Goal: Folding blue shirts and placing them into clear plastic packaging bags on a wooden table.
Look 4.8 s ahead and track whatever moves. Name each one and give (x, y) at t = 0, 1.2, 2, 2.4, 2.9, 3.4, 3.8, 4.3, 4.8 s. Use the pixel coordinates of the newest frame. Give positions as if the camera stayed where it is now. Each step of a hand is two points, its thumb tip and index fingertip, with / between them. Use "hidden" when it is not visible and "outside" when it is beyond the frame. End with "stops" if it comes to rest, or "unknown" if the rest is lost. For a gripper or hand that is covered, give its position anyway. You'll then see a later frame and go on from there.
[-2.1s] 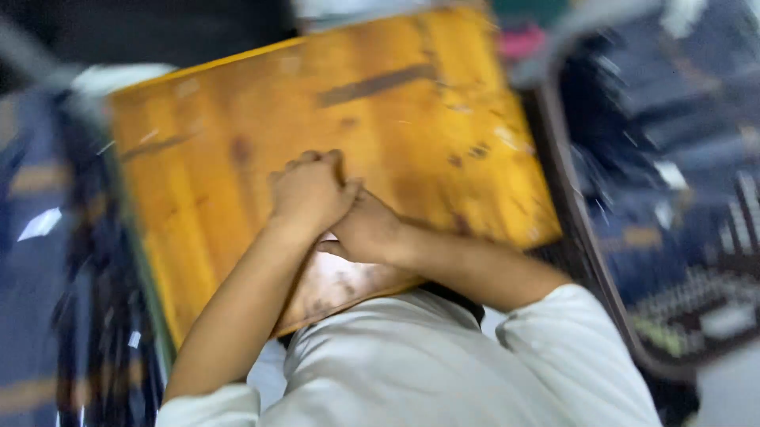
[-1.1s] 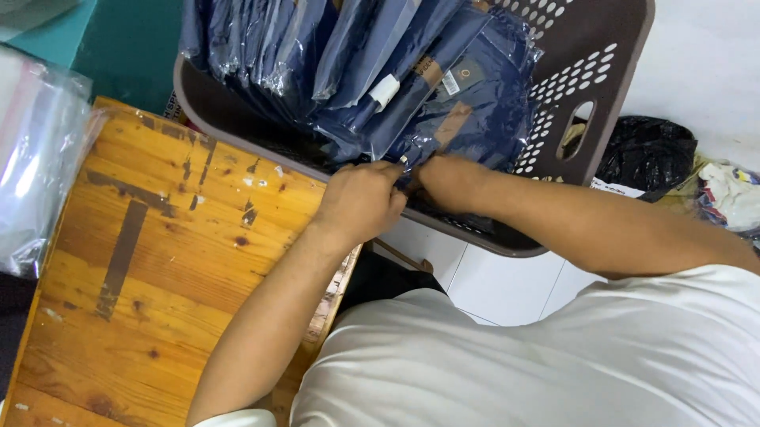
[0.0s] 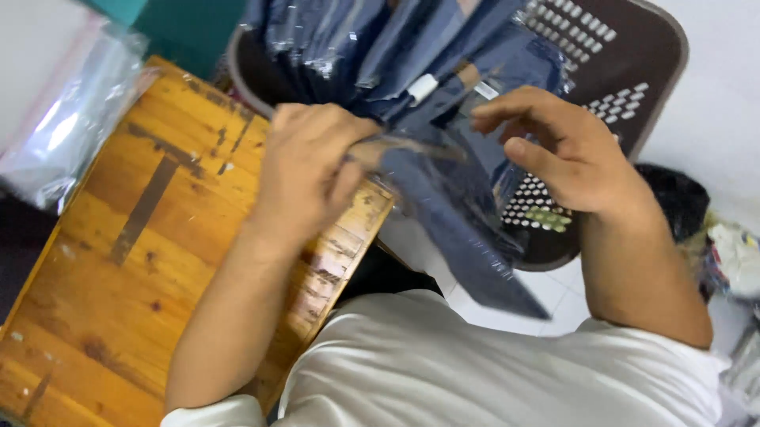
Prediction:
navy blue shirt with tan trim: (449, 213) (162, 317) (191, 302) (188, 304) (183, 309) (187, 294) (193, 301) (199, 296) (202, 295)
clear plastic packaging bag: (449, 213) (132, 341) (162, 326) (152, 332) (135, 345) (137, 334) (151, 332) stops
left hand: (357, 160)/(376, 137) outside/(63, 365) (136, 374)/(134, 381) (121, 381)/(123, 380) (101, 391)/(88, 385) (99, 385)/(86, 379) (115, 382)/(96, 381) (118, 385)/(101, 380) (118, 383)/(108, 380)
right hand: (502, 141)/(477, 117) (228, 201)/(212, 165) (236, 248)/(238, 215) (221, 238)/(228, 221) (199, 253)/(199, 234) (188, 208)/(186, 222) (214, 209)/(233, 222) (210, 211)/(216, 217) (219, 215)/(208, 194)

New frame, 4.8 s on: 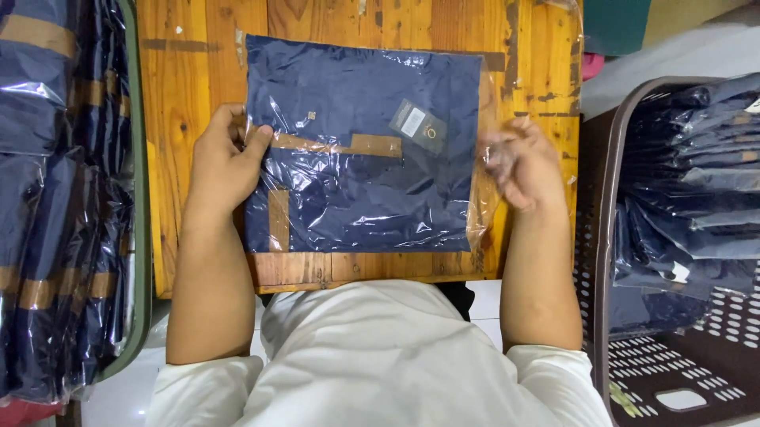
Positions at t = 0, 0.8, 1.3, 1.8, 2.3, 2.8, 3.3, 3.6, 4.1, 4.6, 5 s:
navy blue shirt with tan trim: (362, 148) (402, 137) (425, 132) stops
clear plastic packaging bag: (372, 148) (357, 141) (212, 149) (253, 188) (253, 248) (188, 312) (170, 376) (164, 378) (177, 315) hidden hidden
left hand: (262, 129)/(254, 115) (213, 117)/(225, 121) (45, 166)/(44, 170) (246, 212)/(168, 180) (239, 302)/(218, 235) (171, 304)/(163, 295) (190, 392)/(149, 366) (195, 369)/(140, 377) (197, 313)/(189, 309) (258, 307)/(229, 298) (251, 303)/(234, 309)
right hand: (500, 144)/(512, 123) (503, 142)/(517, 140) (440, 176)/(476, 127) (277, 279)/(300, 155) (249, 298)/(262, 241) (225, 354)/(190, 331) (178, 402)/(163, 387) (145, 386)/(140, 377) (217, 316)/(190, 313) (242, 294)/(234, 289) (240, 297)/(228, 289)

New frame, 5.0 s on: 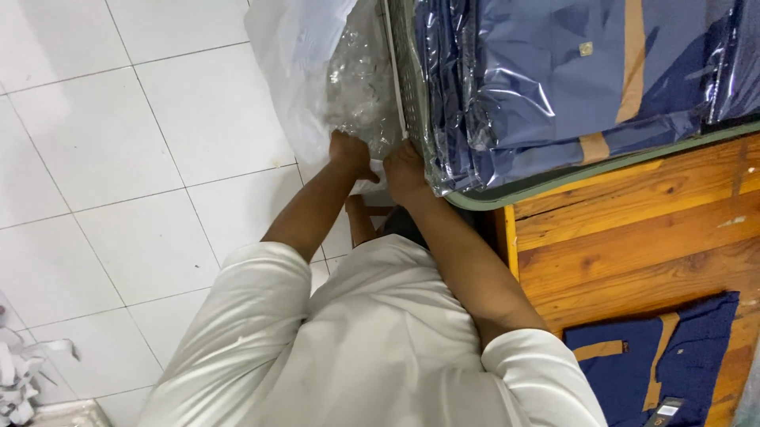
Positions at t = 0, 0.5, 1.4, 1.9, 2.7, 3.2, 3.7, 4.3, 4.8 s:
navy blue shirt with tan trim: (653, 365) (653, 365) (653, 365) (634, 382) (655, 348) (631, 339) (637, 341) (660, 357) (649, 349)
left hand: (379, 181)/(358, 155) (382, 169)/(368, 143) (583, 404)/(601, 389) outside/(640, 415) outside/(668, 401) (673, 342)/(755, 349) (672, 357)/(684, 351) (732, 426)/(695, 370) (709, 424)/(681, 410)
right hand: (386, 170)/(387, 151) (375, 197)/(386, 176) outside outside outside outside/(630, 420) outside outside outside

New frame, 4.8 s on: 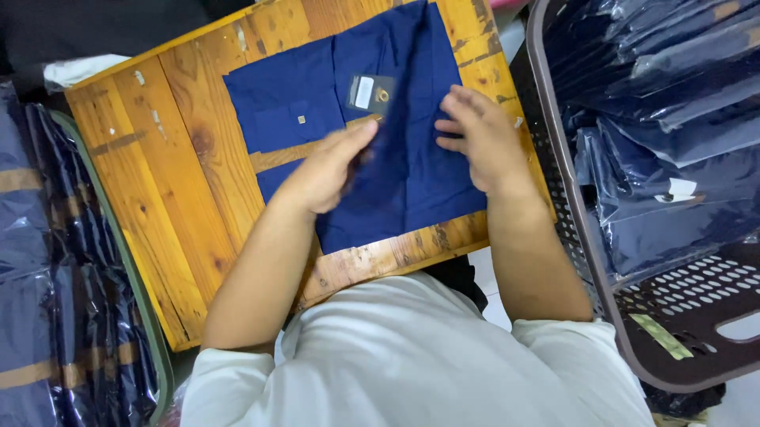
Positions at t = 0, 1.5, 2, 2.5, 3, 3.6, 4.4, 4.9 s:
navy blue shirt with tan trim: (356, 130) (354, 133) (322, 141) (251, 171) (282, 162) (266, 171) (263, 181) (263, 181)
left hand: (369, 124)/(390, 118) (296, 104)/(286, 95) (190, 136)/(214, 113) (37, 212)/(50, 183) (110, 204)/(76, 212) (113, 263)/(106, 249) (176, 275)/(151, 251) (208, 262)/(164, 232)
right hand: (447, 96)/(453, 87) (310, 87)/(283, 111) (313, 76)/(310, 45) (295, 159)/(300, 109) (307, 162)/(310, 113) (274, 198)/(268, 148) (318, 201)/(302, 142) (362, 191)/(355, 142)

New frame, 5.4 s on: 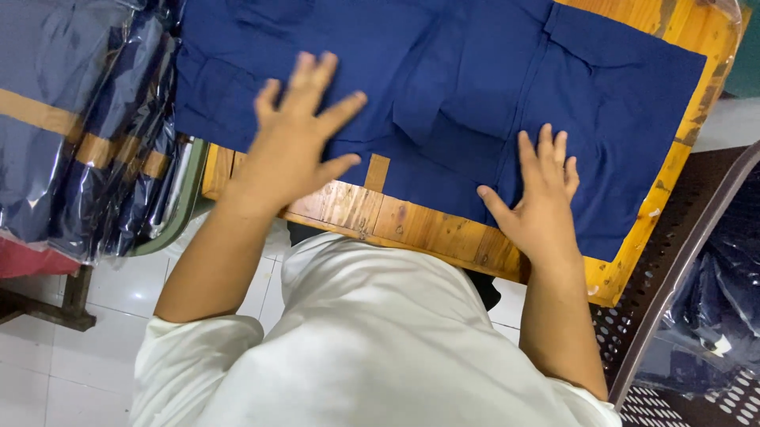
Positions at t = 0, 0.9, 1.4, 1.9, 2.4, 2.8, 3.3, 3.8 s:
navy blue shirt with tan trim: (427, 104) (435, 85) (458, 90) (450, 91) (473, 96) (490, 96) (447, 81) (453, 78)
left hand: (352, 161)/(361, 97) (564, 41)/(554, 9) (615, 12)/(621, 13) (597, 40)/(613, 31) (600, 26)/(593, 20) (575, 9)/outside (509, 28)/outside (530, 64)/outside
right hand: (482, 188)/(524, 133) (516, 201)/(519, 189) (608, 192)/(607, 185) (496, 212)/(544, 185) (561, 214)/(552, 198) (532, 208)/(520, 189) (474, 223)/(486, 193) (581, 239)/(594, 213)

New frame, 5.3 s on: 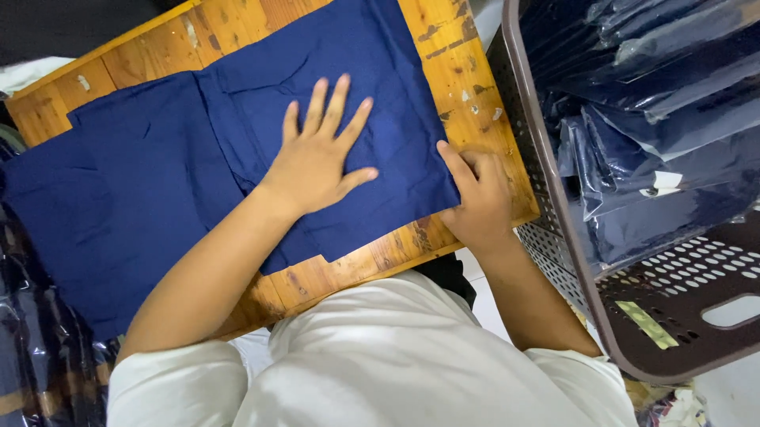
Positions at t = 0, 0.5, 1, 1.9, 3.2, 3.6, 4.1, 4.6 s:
left hand: (379, 171)/(369, 101) (332, 185)/(328, 112) (259, 77)/(230, 63) (351, 131)/(336, 64) (421, 102)/(389, 13) (401, 85)/(393, 20) (422, 142)/(414, 71) (401, 136)/(391, 68)
right hand: (452, 201)/(445, 145) (450, 164)/(426, 140) (429, 202)/(415, 155) (389, 229)/(392, 167) (415, 175)/(434, 120) (412, 178)/(432, 121) (428, 99)/(443, 81) (442, 89)/(456, 91)

